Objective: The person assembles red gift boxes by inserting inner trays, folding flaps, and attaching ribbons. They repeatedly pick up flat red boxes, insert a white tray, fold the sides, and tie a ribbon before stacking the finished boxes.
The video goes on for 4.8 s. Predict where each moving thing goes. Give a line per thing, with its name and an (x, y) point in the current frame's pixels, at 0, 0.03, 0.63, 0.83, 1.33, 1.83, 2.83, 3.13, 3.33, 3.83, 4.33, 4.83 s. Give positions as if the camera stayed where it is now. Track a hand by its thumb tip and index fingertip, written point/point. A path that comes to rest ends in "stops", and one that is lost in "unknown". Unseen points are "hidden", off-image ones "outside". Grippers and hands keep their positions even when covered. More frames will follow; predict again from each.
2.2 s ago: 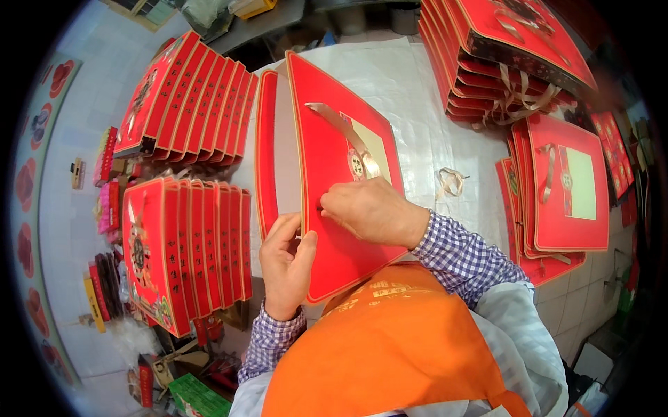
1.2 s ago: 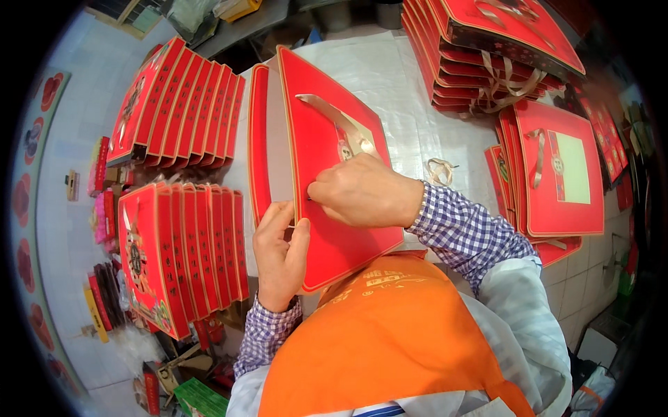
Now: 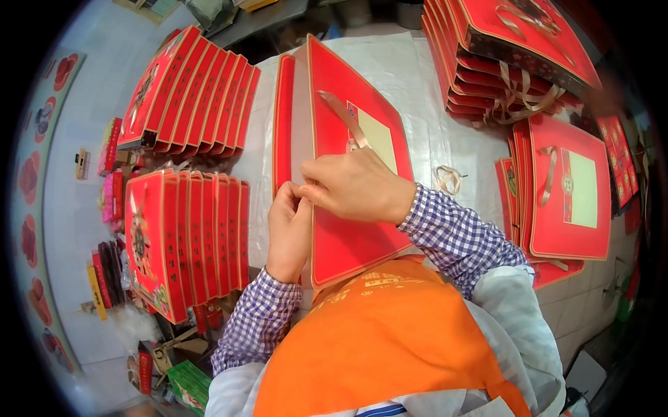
red gift box sleeve: (344, 162) (344, 162) (343, 157) (345, 162) (352, 172) (321, 173) (267, 200) (260, 218) (245, 214) (254, 198) (264, 206) (279, 192)
gold ribbon handle: (350, 123) (350, 123) (360, 114) (361, 116) (348, 143) (322, 112) hidden hidden hidden hidden hidden hidden
gold ribbon handle: (448, 179) (448, 179) (448, 179) (448, 179) (448, 179) (448, 179) (446, 187) (422, 166) (420, 174) (344, 178) (307, 258) (268, 139)
left hand: (308, 191)/(311, 197) (309, 190)/(312, 196) (307, 195)/(309, 199) (327, 205)/(327, 208) (289, 203)/(305, 187) (251, 180)/(255, 174) (246, 177)/(252, 167) (228, 181)/(234, 180) (221, 213)/(227, 207) (224, 196)/(235, 177) (235, 204)/(248, 161) (244, 180)/(254, 125)
right hand: (309, 187)/(320, 184) (310, 186)/(321, 183) (335, 182)/(345, 178) (340, 179)/(335, 174) (358, 193)/(343, 180) (457, 138)/(455, 137) (463, 173)/(466, 177) (421, 162)/(419, 159) (389, 168)/(385, 170) (362, 163)/(359, 154) (305, 189)/(308, 186) (290, 134)/(297, 131)

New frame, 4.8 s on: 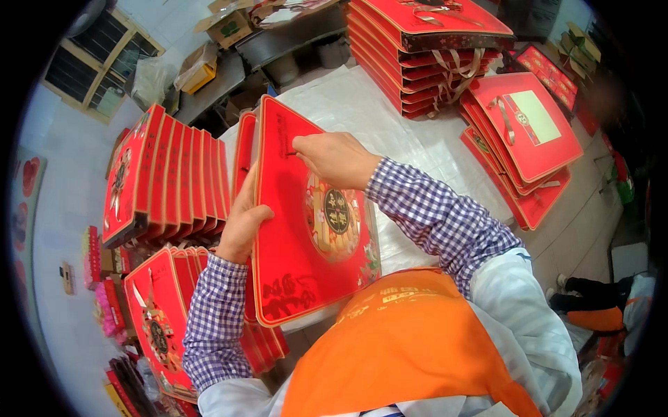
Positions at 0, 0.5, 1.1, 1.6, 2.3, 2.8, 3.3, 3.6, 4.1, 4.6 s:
red gift box sleeve: (308, 214) (316, 210) (323, 217) (329, 219) (335, 223) (337, 226) (342, 234) (345, 232) (356, 215) (344, 211)
gold ribbon handle: (293, 154) (294, 150) (300, 164) (312, 165) (312, 170) hidden hidden hidden hidden (333, 155)
left hand: (272, 211)/(264, 160) (280, 219)/(272, 165) (290, 192)/(291, 171) (291, 194)/(294, 178) (299, 201)/(299, 169) (301, 203)/(306, 165) (297, 211)/(297, 179) (314, 204)/(307, 178) (320, 167)/(332, 169) (315, 162)/(311, 166)
right hand: (302, 156)/(306, 153) (298, 158)/(303, 154) (304, 169)/(306, 169) (309, 171)/(313, 173) (313, 180)/(317, 177) (319, 183)/(318, 176) (312, 194)/(314, 189) (315, 182)/(318, 184) (339, 175)/(346, 171) (338, 161)/(325, 151)

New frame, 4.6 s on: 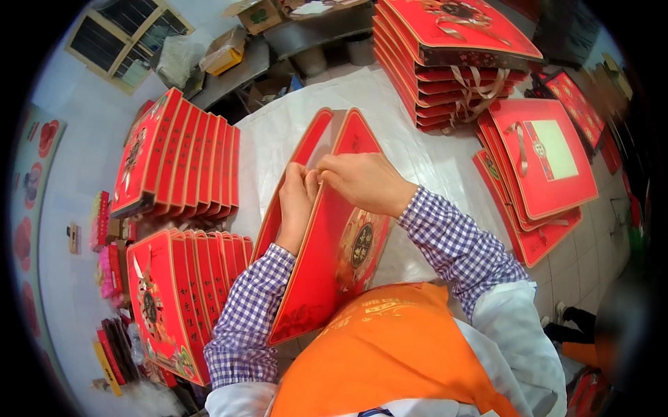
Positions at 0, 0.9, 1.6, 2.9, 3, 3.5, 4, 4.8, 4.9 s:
red gift box sleeve: (329, 224) (320, 229) (305, 236) (319, 236) (313, 231) (271, 245) (268, 243) (278, 245) (274, 247)
gold ribbon handle: (316, 175) (362, 201) (323, 189) (325, 199) (327, 204) (388, 183) (415, 163) (322, 211) (300, 215)
left hand: (310, 171)/(306, 174) (273, 260)/(268, 264) (265, 265)/(261, 267) (287, 283)/(281, 285) (280, 278)/(270, 286) (271, 276)/(272, 274) (271, 271)/(269, 272) (251, 278)/(252, 277) (249, 284)/(251, 281)
right hand: (327, 177)/(317, 164) (426, 218)/(425, 227) (335, 226)/(338, 216) (335, 221)/(337, 210) (339, 235)/(338, 233) (452, 214)/(454, 224) (498, 179)/(494, 182) (392, 152)/(375, 151) (335, 193)/(318, 192)

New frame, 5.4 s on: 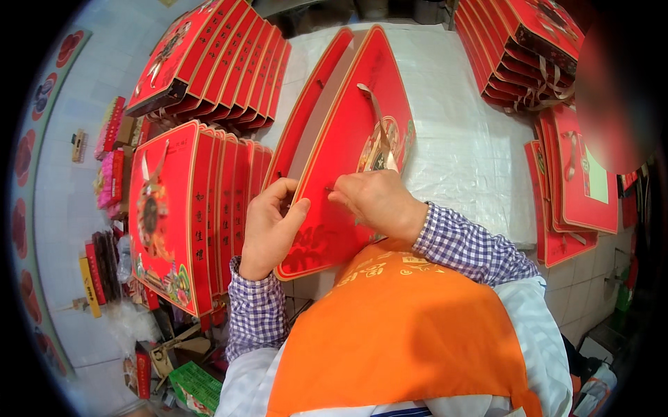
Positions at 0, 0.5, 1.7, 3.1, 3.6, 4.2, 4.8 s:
red gift box sleeve: (347, 154) (351, 147) (366, 146) (367, 143) (379, 138) (397, 134) (391, 148)
gold ribbon handle: (380, 130) (387, 128) (407, 127) (403, 124) (400, 121) (440, 126) hidden
left hand: (307, 200)/(310, 192) (315, 196)/(319, 184) (333, 199)/(339, 179) (335, 187)/(340, 196) (338, 178)/(332, 185) (362, 196)/(353, 176) (297, 205)/(302, 198)
right hand: (335, 198)/(347, 195) (339, 196)/(345, 189) (355, 196)/(360, 193) (346, 205)/(356, 197) (372, 187)/(355, 167) (400, 195)/(397, 179) (453, 185)/(436, 162)

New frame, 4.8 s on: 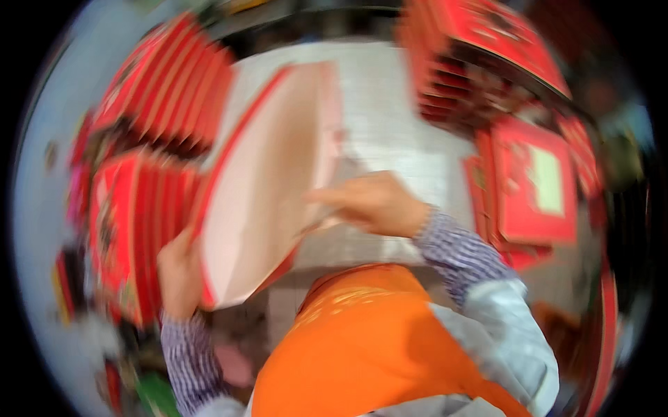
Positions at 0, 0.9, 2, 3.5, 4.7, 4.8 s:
red gift box sleeve: (269, 182) (328, 174) (355, 160) (311, 214) (263, 214) (219, 204)
gold ribbon handle: hidden (317, 167) (346, 169) (312, 197) (231, 217) hidden
gold ribbon handle: hidden hidden hidden hidden (316, 195) (269, 159)
black tray of small red boxes: hidden (594, 157) (568, 150) (483, 245) (467, 242) (488, 228)
left hand: (195, 239)/(201, 233) (328, 214)/(324, 202) (361, 236)/(346, 223) (340, 244)/(335, 237) (245, 250)/(238, 237) (215, 252)/(208, 239)
right hand: (340, 213)/(306, 195) (559, 216)/(564, 210) (567, 189)/(565, 188) (488, 341)/(495, 322) (491, 333)/(496, 312) (503, 336)/(508, 314)

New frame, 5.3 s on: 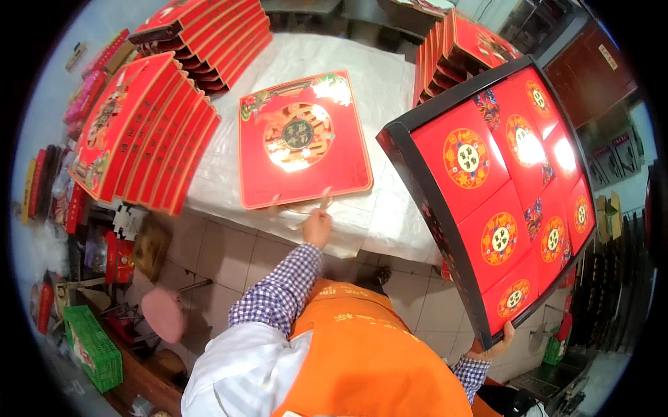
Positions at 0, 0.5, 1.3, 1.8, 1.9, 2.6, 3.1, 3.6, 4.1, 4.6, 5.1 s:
red gift box sleeve: (303, 141) (329, 137) (374, 107) (388, 114) (392, 113) (404, 108) (408, 105) (382, 114) (372, 133) (365, 132) (370, 126)
gold ribbon handle: (308, 206) (332, 220) (379, 147) (390, 142) (391, 141) (412, 107) (408, 137) (403, 214) (415, 230) (421, 226) (437, 224)
black tray of small red boxes: (506, 193) (487, 217) (466, 236) (466, 240) (470, 240) (465, 242) (453, 244) (439, 240) (441, 233) (424, 220) (412, 218)
left hand: (330, 215)/(327, 214) (306, 197)/(315, 177) (354, 123)/(352, 123) (382, 122)/(373, 142) (373, 109)/(372, 138) (372, 96)/(369, 121) (381, 132)/(381, 154) (353, 228)/(334, 214) (343, 231)/(312, 230) (357, 220)/(315, 211) (370, 221)/(325, 209)
right hand: (508, 326)/(509, 307) (511, 345)/(506, 328) (502, 348)/(503, 330) (510, 344)/(503, 328) (511, 344)/(503, 328) (504, 344)/(493, 335) (467, 338)/(454, 331) (472, 318)/(467, 325) (446, 118)/(440, 124) (446, 115)/(440, 126) (454, 111)/(449, 123)

